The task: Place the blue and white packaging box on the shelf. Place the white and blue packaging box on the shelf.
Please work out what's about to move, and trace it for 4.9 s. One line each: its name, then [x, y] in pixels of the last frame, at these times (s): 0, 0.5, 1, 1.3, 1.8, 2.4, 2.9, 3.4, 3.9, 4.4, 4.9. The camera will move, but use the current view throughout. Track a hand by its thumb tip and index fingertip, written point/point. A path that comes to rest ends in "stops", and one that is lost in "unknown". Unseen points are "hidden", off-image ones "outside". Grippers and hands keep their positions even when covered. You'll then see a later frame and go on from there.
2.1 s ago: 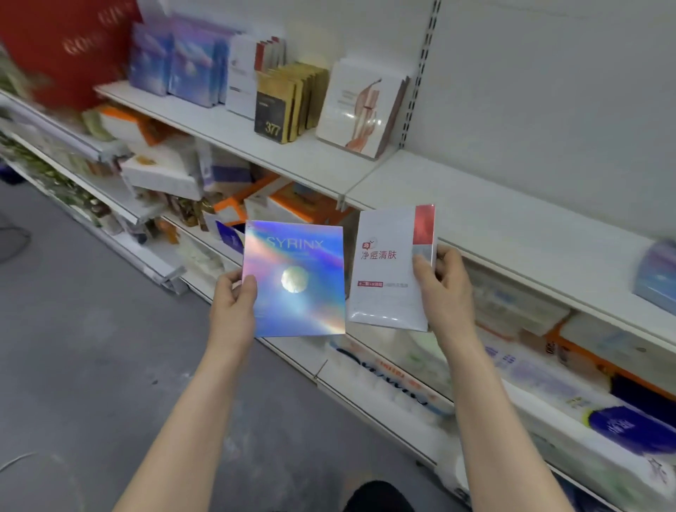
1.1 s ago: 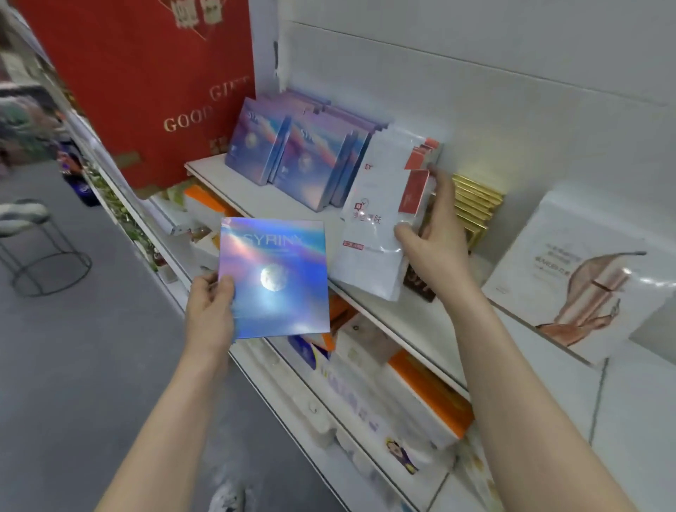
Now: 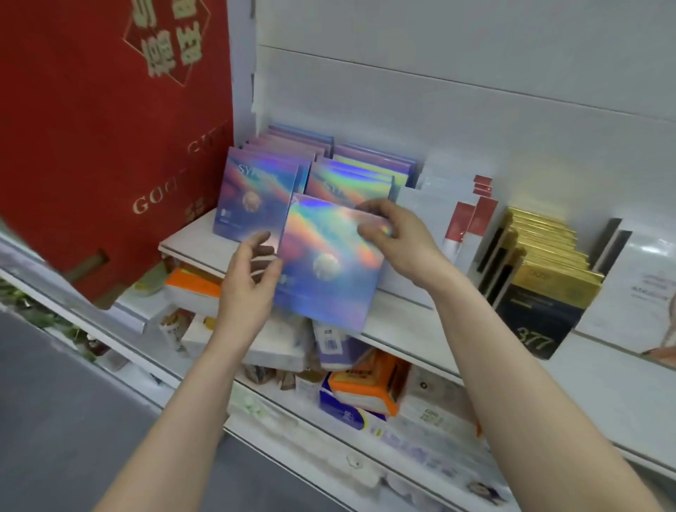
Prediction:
iridescent blue SYRINX box: [327, 264] [335, 226] stops
left hand: [278, 258]/[272, 237] [319, 278]/[316, 249] [318, 272]/[320, 247] [361, 298]/[367, 282] [623, 475]/[641, 459] outside outside outside outside outside outside
right hand: [362, 227]/[356, 213] [366, 210]/[365, 182] [386, 225]/[386, 190] [449, 302]/[454, 273] outside outside outside outside outside outside outside

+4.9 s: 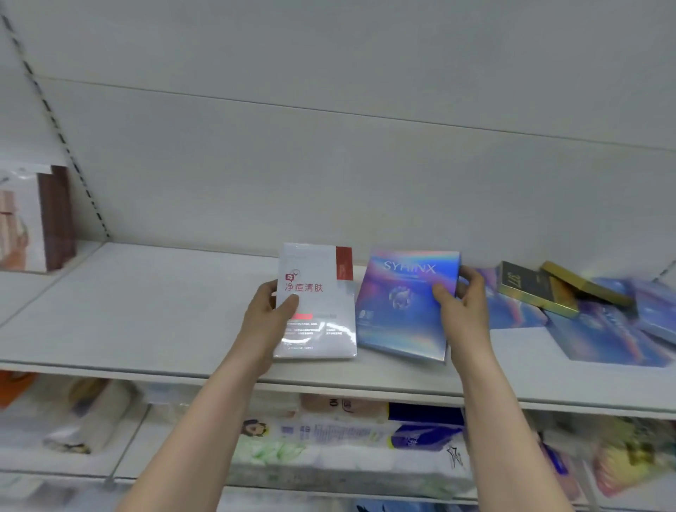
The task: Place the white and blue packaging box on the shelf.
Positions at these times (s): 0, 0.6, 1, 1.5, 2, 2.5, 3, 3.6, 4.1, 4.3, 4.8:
white box with red corner: [316, 301] [177, 380] outside outside outside outside outside outside outside outside outside
iridescent blue SYRINX box: [407, 303] [310, 369] [83, 447] outside outside outside outside outside stops
left hand: [294, 296]/[290, 284] [114, 392]/[134, 383] outside outside outside outside outside outside outside outside outside
right hand: [437, 286]/[454, 266] [353, 336]/[356, 297] [115, 382]/[118, 355] outside outside outside outside outside outside outside outside

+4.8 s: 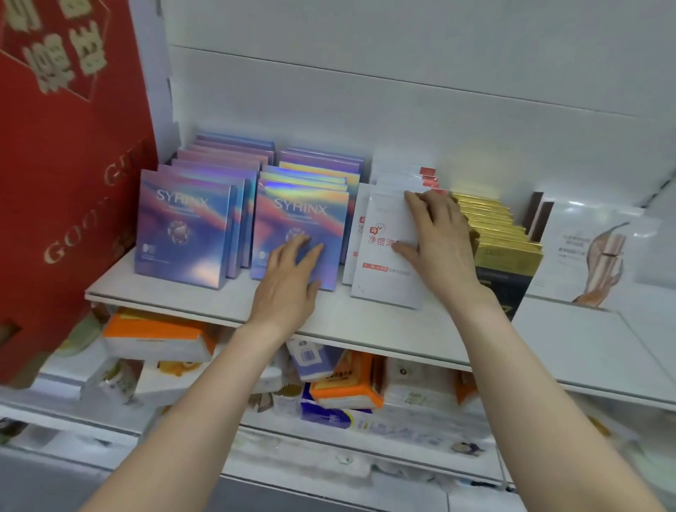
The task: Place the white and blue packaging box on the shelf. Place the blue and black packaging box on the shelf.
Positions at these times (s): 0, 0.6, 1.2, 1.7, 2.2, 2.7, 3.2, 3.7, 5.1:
left hand: [314, 280]/[317, 243] [387, 336]/[397, 320] outside outside outside outside outside outside outside
right hand: [396, 243]/[413, 194] [499, 366]/[498, 346] outside outside outside outside outside outside outside

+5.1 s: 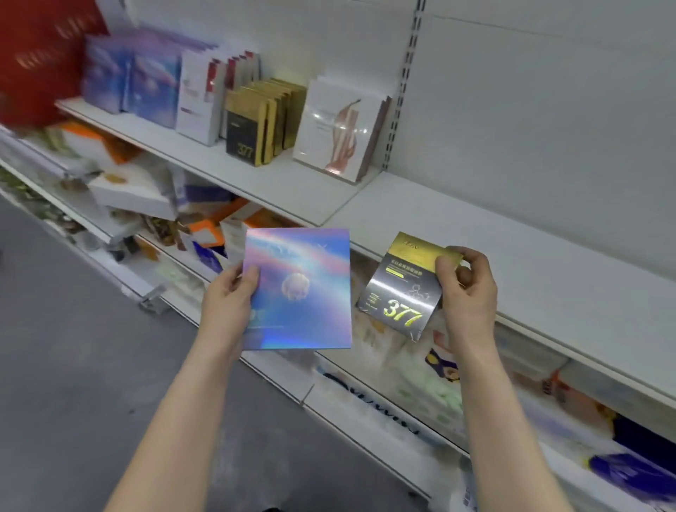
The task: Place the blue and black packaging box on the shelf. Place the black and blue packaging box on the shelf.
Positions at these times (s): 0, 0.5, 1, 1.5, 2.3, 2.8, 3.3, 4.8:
iridescent blue SYRINX box: [297, 288] [172, 239] [147, 175] [147, 157] [144, 91] stops
black and gold 377 box: [408, 286] [267, 199] [241, 136] [232, 130] [239, 132] stops
left hand: [259, 264]/[266, 264] [121, 224]/[134, 220] [104, 154]/[114, 151] [113, 132]/[119, 130] [125, 122]/[132, 104] [127, 122]/[134, 102] [127, 124]/[137, 118] outside
right hand: [442, 258]/[446, 251] [270, 168]/[279, 159] [238, 110]/[244, 98] [201, 97]/[203, 81] [147, 67]/[150, 55] [158, 81]/[159, 56] [176, 144]/[190, 134] outside

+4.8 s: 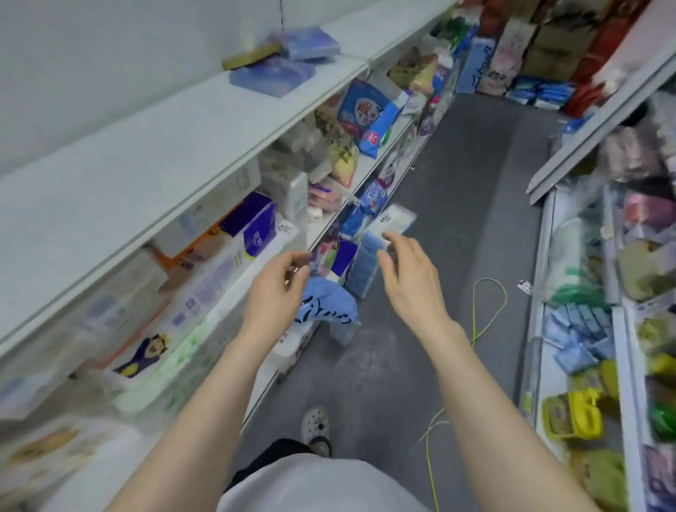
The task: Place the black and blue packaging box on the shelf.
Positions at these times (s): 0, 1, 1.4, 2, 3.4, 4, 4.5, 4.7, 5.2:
black and gold 377 box: [251, 55] [269, 37] [281, 36] [296, 48] outside hidden hidden hidden hidden
iridescent blue SYRINX box: [309, 42] [309, 42] [311, 42] [314, 40] [81, 291] outside hidden hidden hidden
left hand: [304, 267]/[310, 255] [260, 61]/[251, 53] [269, 78]/[266, 64] [287, 61]/[273, 58] outside unknown
right hand: [382, 253]/[384, 236] [341, 43]/[342, 35] [328, 40]/[331, 36] [328, 42]/[329, 39] [97, 231]/[80, 236] outside unknown

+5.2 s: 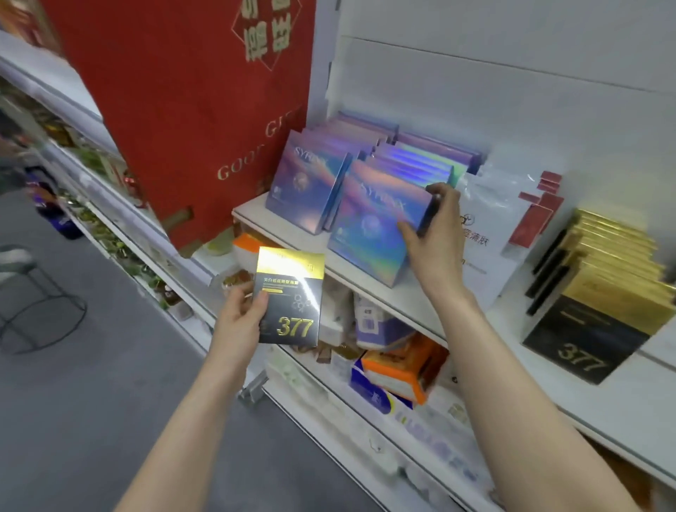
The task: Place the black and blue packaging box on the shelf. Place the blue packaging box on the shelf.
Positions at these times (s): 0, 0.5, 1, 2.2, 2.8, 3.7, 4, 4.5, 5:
black and gold 377 box: [288, 297] [307, 289] [454, 319] [596, 343] [596, 343] hidden hidden hidden hidden
left hand: [263, 291]/[268, 281] [283, 278]/[287, 269] [413, 304]/[420, 286] [540, 357]/[532, 318] outside unknown
right hand: [402, 221]/[427, 192] [411, 226]/[423, 188] [485, 289]/[478, 271] outside outside unknown

